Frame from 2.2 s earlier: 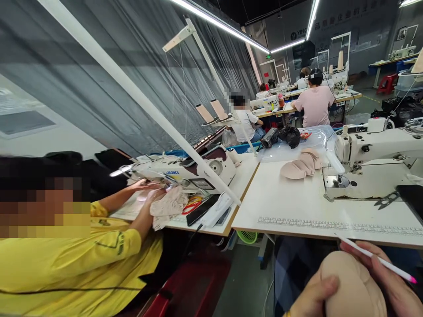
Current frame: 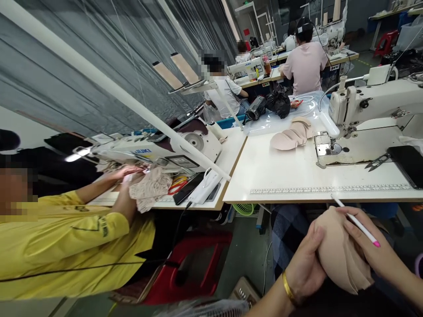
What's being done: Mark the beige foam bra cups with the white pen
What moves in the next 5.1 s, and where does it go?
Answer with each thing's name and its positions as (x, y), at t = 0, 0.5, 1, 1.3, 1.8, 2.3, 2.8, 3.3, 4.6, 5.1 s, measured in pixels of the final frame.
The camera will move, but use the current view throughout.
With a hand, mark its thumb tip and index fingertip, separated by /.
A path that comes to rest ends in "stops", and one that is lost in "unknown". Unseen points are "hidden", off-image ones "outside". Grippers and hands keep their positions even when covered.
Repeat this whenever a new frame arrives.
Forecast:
stack of beige foam bra cups: (341, 250) (350, 269) (343, 269) (337, 258) (334, 248) (330, 243) (343, 261) (342, 267) (344, 262) (345, 267)
white pen with pink end: (357, 222) (362, 229) (355, 236) (376, 249) (363, 262) (362, 265) (371, 226) (368, 222) (356, 233) (363, 236)
left hand: (320, 227)/(329, 216) (332, 248)/(341, 233) (320, 230)/(331, 230) (310, 222)/(324, 232) (308, 220)/(327, 221) (303, 218)/(324, 216) (312, 229)/(333, 227) (315, 226)/(336, 231) (316, 221)/(336, 221) (325, 244)/(331, 226)
right hand: (345, 221)/(338, 213) (346, 238)/(344, 237) (338, 236)/(333, 233) (350, 248)/(353, 248) (345, 255)/(345, 261) (343, 258)/(345, 266) (362, 229)/(350, 213) (357, 221)/(347, 214) (346, 236)/(338, 219) (349, 236)/(342, 227)

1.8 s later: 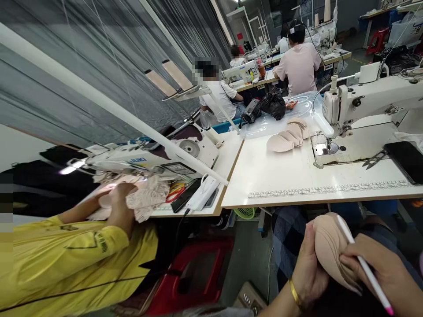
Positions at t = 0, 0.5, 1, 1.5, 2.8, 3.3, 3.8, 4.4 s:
stack of beige foam bra cups: (334, 250) (330, 245) (343, 263) (343, 269) (345, 264) (346, 270) (346, 269) (349, 264)
white pen with pink end: (364, 263) (363, 266) (371, 226) (367, 222) (356, 233) (363, 236) (358, 241) (372, 235)
left hand: (307, 222)/(326, 222) (301, 221)/(323, 217) (311, 232)/(332, 228) (314, 228)/(336, 232) (315, 223)/(336, 222) (325, 246)/(330, 227) (329, 245)/(333, 233) (326, 245)/(333, 228)
right hand: (345, 257)/(346, 263) (344, 260)/(346, 268) (361, 229)/(349, 213) (356, 221)/(346, 214) (346, 236)/(337, 220) (349, 237)/(342, 228) (347, 243)/(336, 231) (364, 236)/(353, 221)

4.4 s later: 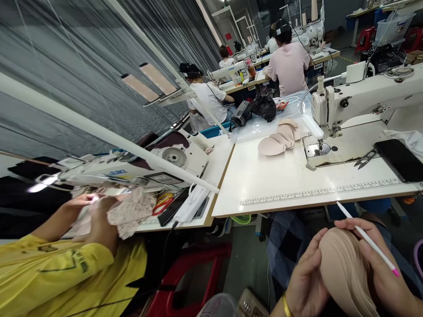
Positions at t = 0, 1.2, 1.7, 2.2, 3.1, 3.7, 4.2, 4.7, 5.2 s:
stack of beige foam bra cups: (345, 271) (322, 243) (319, 252) (316, 252) (319, 250) stops
white pen with pink end: (368, 239) (378, 248) hidden hidden (372, 232) (367, 238) (366, 240) (367, 237) (364, 241)
left hand: (321, 253)/(328, 233) (296, 236)/(306, 213) (288, 246)/(307, 220) (285, 251)/(292, 224) (294, 250)/(299, 224) (298, 246)/(308, 213) (298, 247)/(307, 216) stops
right hand: (360, 240)/(348, 225) (353, 267)/(350, 253) unknown

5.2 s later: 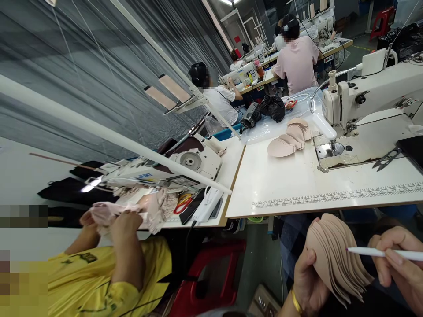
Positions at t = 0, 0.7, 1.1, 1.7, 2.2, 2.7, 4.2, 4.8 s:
stack of beige foam bra cups: (335, 255) (336, 256) (337, 257) (338, 255) (338, 255) (337, 256) (334, 254) (327, 227)
white pen with pink end: (386, 254) (382, 254) (380, 253) (379, 261) (376, 266) (376, 261) (366, 237) (378, 235)
left hand: (313, 254)/(320, 223) (314, 255)/(318, 224) (317, 256)/(320, 220) (318, 253)/(319, 220) (318, 252)/(322, 221) (319, 250)/(326, 226) (339, 288)/(316, 215) (301, 241)/(325, 219)
right hand: (386, 245)/(379, 258) (382, 250)/(374, 260) (380, 250)/(372, 259) (381, 259)/(371, 268) (376, 263)/(366, 273) (373, 259)/(365, 263) (350, 261)/(337, 219) (338, 236)/(344, 206)

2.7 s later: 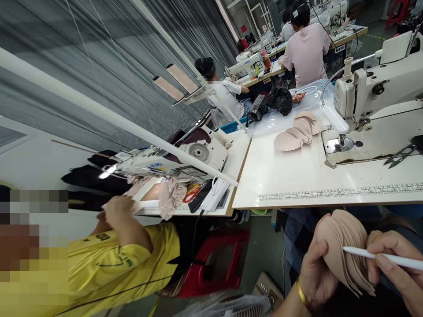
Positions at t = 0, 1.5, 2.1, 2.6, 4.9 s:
stack of beige foam bra cups: (343, 250) (340, 248) (333, 222) (326, 238) (329, 249)
white pen with pink end: (384, 257) (374, 233) (386, 232) hidden (386, 213)
left hand: (325, 244)/(332, 221) (345, 280)/(322, 209) (308, 234)/(332, 214) (303, 245)/(317, 215) (311, 255)/(327, 222)
right hand: (381, 255)/(371, 259) (356, 255)/(344, 214) (344, 231)/(352, 202) unknown

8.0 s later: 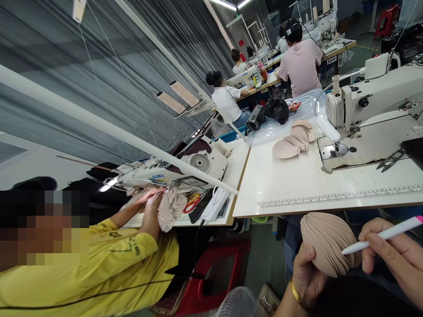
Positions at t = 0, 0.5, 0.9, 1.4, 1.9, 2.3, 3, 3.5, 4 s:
white pen with pink end: (383, 235) (381, 236) (381, 234) (382, 255) (380, 233) (381, 242) (378, 244) (376, 238) (373, 241)
right hand: (372, 231)/(361, 243) (369, 234)/(357, 245) (370, 230)/(358, 243) (380, 259)/(368, 259) (368, 232)/(357, 241) (377, 239)/(366, 248) (370, 241)/(359, 252) (369, 236)/(359, 246) (366, 239)/(358, 251)

